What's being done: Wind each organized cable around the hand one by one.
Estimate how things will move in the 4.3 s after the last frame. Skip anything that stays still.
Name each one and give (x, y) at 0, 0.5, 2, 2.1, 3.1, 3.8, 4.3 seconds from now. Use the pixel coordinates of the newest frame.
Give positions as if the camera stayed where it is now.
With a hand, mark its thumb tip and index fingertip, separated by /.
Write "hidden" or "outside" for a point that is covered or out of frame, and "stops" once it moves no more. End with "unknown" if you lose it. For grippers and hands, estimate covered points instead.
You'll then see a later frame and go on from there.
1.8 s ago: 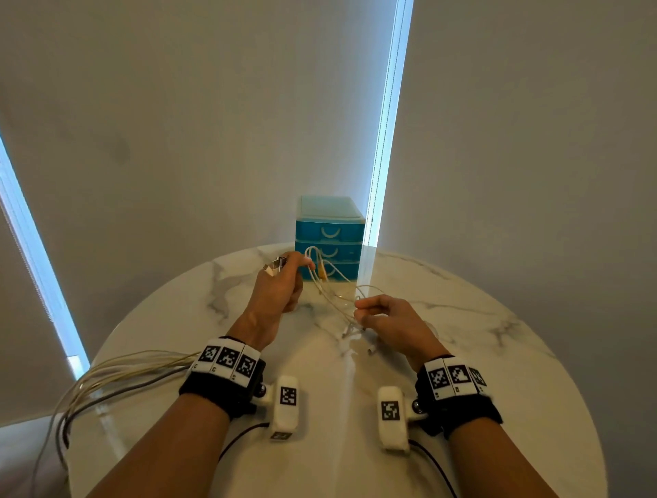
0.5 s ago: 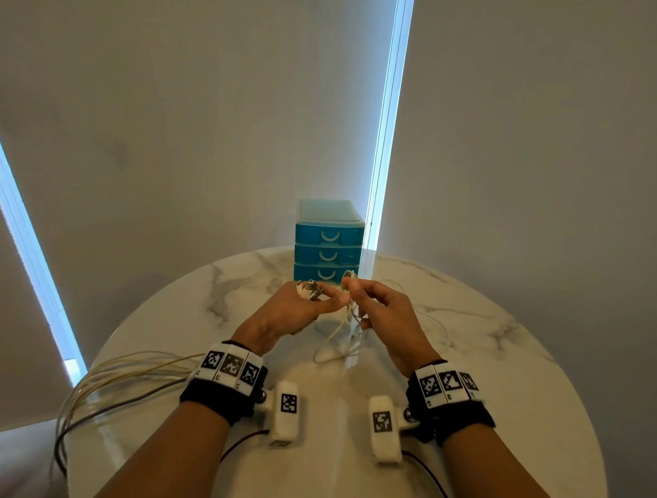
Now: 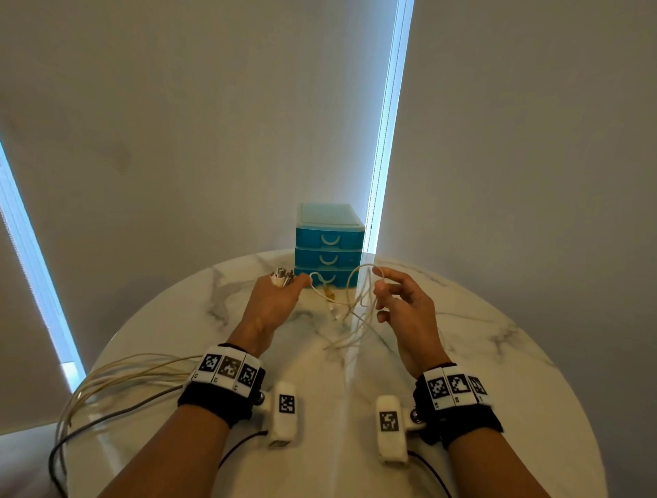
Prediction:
bundle of white and dark charging cables: (281, 278) (277, 276) (271, 273) (266, 269) (238, 261) (274, 279) (292, 280)
white cable with yellow tag: (347, 301) (350, 289) (319, 297) (318, 297) (311, 297) (317, 301) (316, 319)
left hand: (307, 277)/(305, 285) (299, 275)/(301, 283) (295, 249)/(309, 268) (287, 244)/(303, 265) (269, 233)/(258, 259) (303, 259)/(309, 292) (326, 281)/(328, 301)
right hand: (381, 282)/(377, 271) (402, 272)/(407, 268) (342, 305)/(345, 302) (341, 309)/(342, 306) (336, 314)/(334, 311) (348, 294)/(338, 288) (352, 290)/(352, 281)

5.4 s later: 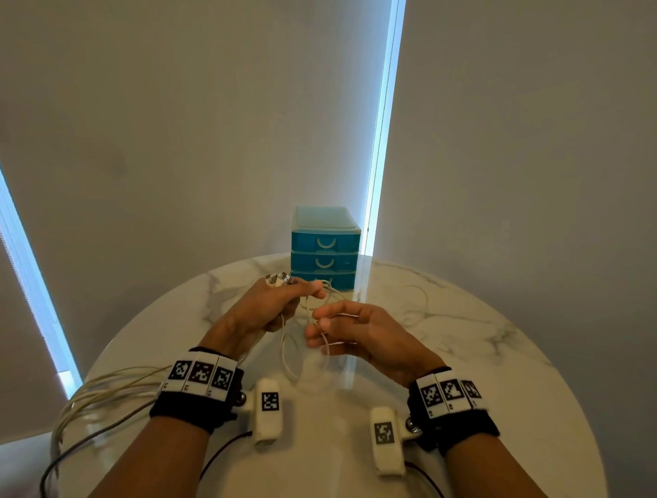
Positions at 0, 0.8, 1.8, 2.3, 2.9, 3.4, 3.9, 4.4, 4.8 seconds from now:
bundle of white and dark charging cables: (277, 281) (271, 272) outside outside (247, 286) (278, 313) (195, 266) (219, 254) (185, 289)
white cable with yellow tag: (308, 329) (313, 320) hidden hidden (310, 342) (318, 351) (288, 339) (283, 348) (353, 325)
left hand: (316, 277)/(320, 295) (316, 283)/(302, 298) outside outside (271, 283)/(261, 319) (301, 332)/(274, 338) (228, 235)/(234, 264) (249, 250)/(248, 257) (165, 206)/(175, 221)
right hand: (326, 322)/(316, 316) (347, 281)/(322, 314) (279, 202)/(274, 198) (241, 266)/(229, 273) (310, 321)/(307, 330) (328, 301)/(334, 312) (281, 292)/(281, 291) (259, 312)/(258, 303) (351, 284)/(358, 270)

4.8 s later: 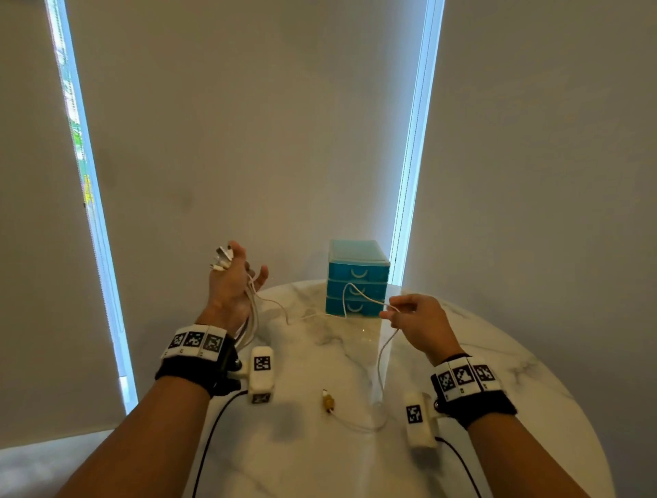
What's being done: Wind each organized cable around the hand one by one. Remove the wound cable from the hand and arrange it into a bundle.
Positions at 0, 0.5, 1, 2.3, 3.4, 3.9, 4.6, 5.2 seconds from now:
bundle of white and dark charging cables: (249, 308) (321, 286) (316, 285) (318, 310) (336, 356) (337, 355) (339, 349) (334, 362)
white cable with yellow tag: (384, 347) (392, 327) (392, 314) hidden hidden hidden hidden hidden
left hand: (239, 242)/(246, 254) (350, 287)/(344, 298) (346, 284)/(342, 300) (346, 334)/(342, 315) (347, 303)/(357, 306) (344, 308)/(357, 305) (350, 309)/(363, 303) (376, 319)/(383, 323)
right hand: (382, 311)/(389, 300) (377, 285)/(374, 277) (399, 303)/(389, 312) (349, 305)/(346, 298) (338, 338)/(325, 368) (350, 337)/(346, 338) (358, 325)/(352, 325) (349, 348)/(345, 336)

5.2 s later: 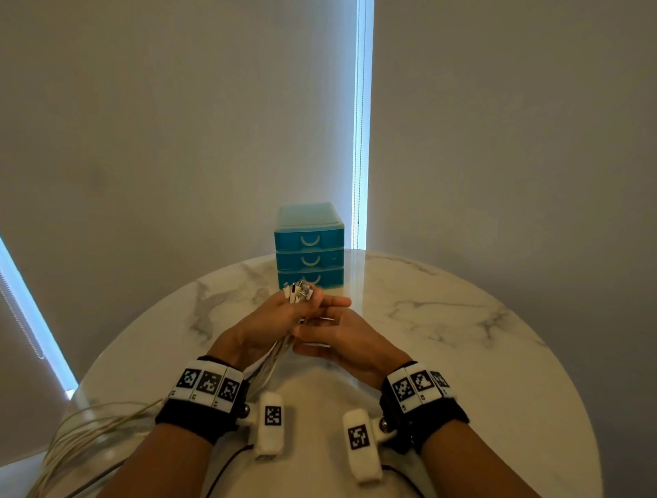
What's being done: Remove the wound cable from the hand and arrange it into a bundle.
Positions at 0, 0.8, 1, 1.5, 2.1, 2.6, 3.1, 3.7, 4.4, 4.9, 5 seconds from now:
bundle of white and dark charging cables: (277, 349) (282, 352) (282, 352) (282, 358) (305, 325) (328, 316) (315, 336) (303, 326) (373, 366) (345, 363) (336, 355)
left hand: (323, 291)/(334, 295) (290, 227)/(314, 255) (311, 255)/(326, 298) (318, 287)/(320, 296) (312, 272)/(316, 345) (310, 310)/(308, 330) (332, 312)/(324, 334) (270, 322)/(239, 355) (333, 341)/(314, 340) (329, 337)/(319, 338) (328, 334)/(318, 336)
right hand: (294, 330)/(289, 316) (290, 319)/(279, 330) (291, 316)/(277, 327) (296, 304)/(281, 323) (331, 293)/(313, 304) (372, 291)/(382, 296) (299, 257)/(294, 285) (359, 290)/(382, 292) (428, 331)/(444, 335) (340, 316)/(348, 328) (329, 309)/(335, 339)

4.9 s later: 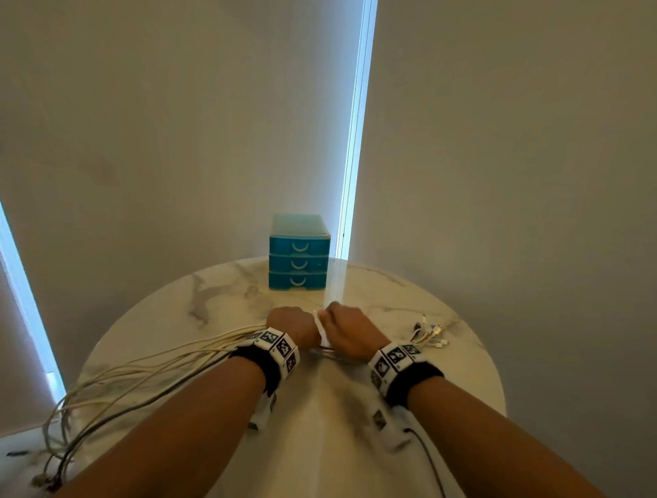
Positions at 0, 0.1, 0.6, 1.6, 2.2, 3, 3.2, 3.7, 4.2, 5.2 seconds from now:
bundle of white and dark charging cables: (323, 351) (316, 344) (309, 327) (322, 353) (291, 325) (267, 332) (270, 337) (245, 317) (226, 306) (219, 301)
left hand: (312, 329)/(302, 330) (311, 326)/(302, 328) (287, 323)/(273, 342) (289, 334)/(271, 340) (285, 310)/(270, 329) (235, 309)/(210, 315) (239, 312)/(221, 314) (239, 299)/(223, 320) (177, 315)/(155, 331) (138, 286)/(109, 318)
right hand: (323, 311)/(328, 322) (314, 304)/(317, 331) (347, 310)/(350, 304) (368, 337)/(389, 334) (298, 303)/(301, 343) (308, 329)/(316, 337) (306, 330)/(315, 325) (252, 315)/(257, 331) (290, 278)/(300, 305) (305, 279)/(315, 308)

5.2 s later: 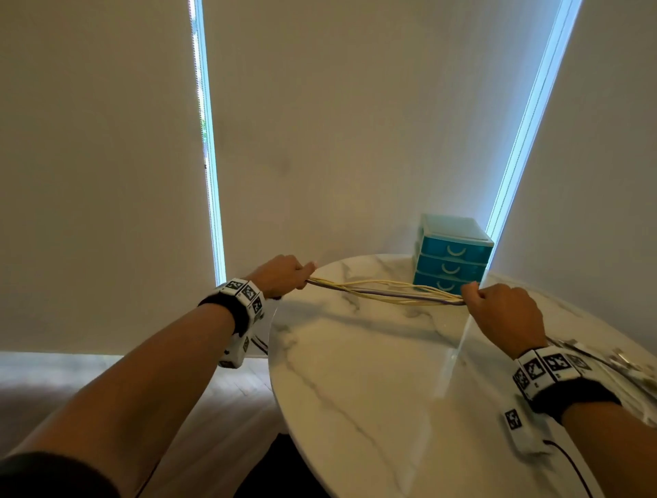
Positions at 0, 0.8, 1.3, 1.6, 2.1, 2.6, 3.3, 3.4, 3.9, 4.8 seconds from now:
bundle of white and dark charging cables: (385, 292) (397, 327) (442, 307) (455, 302) (467, 348) (523, 310) (486, 253) (489, 249) (515, 278) (510, 300)
left hand: (318, 265)/(296, 288) (425, 271)/(421, 297) (436, 272)/(411, 300) (421, 262)/(393, 283) (475, 277)/(461, 298) (529, 259)/(503, 298) (434, 208)/(426, 233) (429, 211)/(429, 252) (488, 284)/(481, 318) (520, 310)/(493, 278)
right hand: (475, 286)/(486, 319) (429, 313)/(435, 321) (463, 304)/(466, 328) (516, 324)/(518, 347) (504, 336)/(513, 351) (545, 330)/(551, 344) (547, 301)/(554, 340) (570, 288)/(557, 331) (543, 295)/(514, 322) (489, 304)/(482, 319)

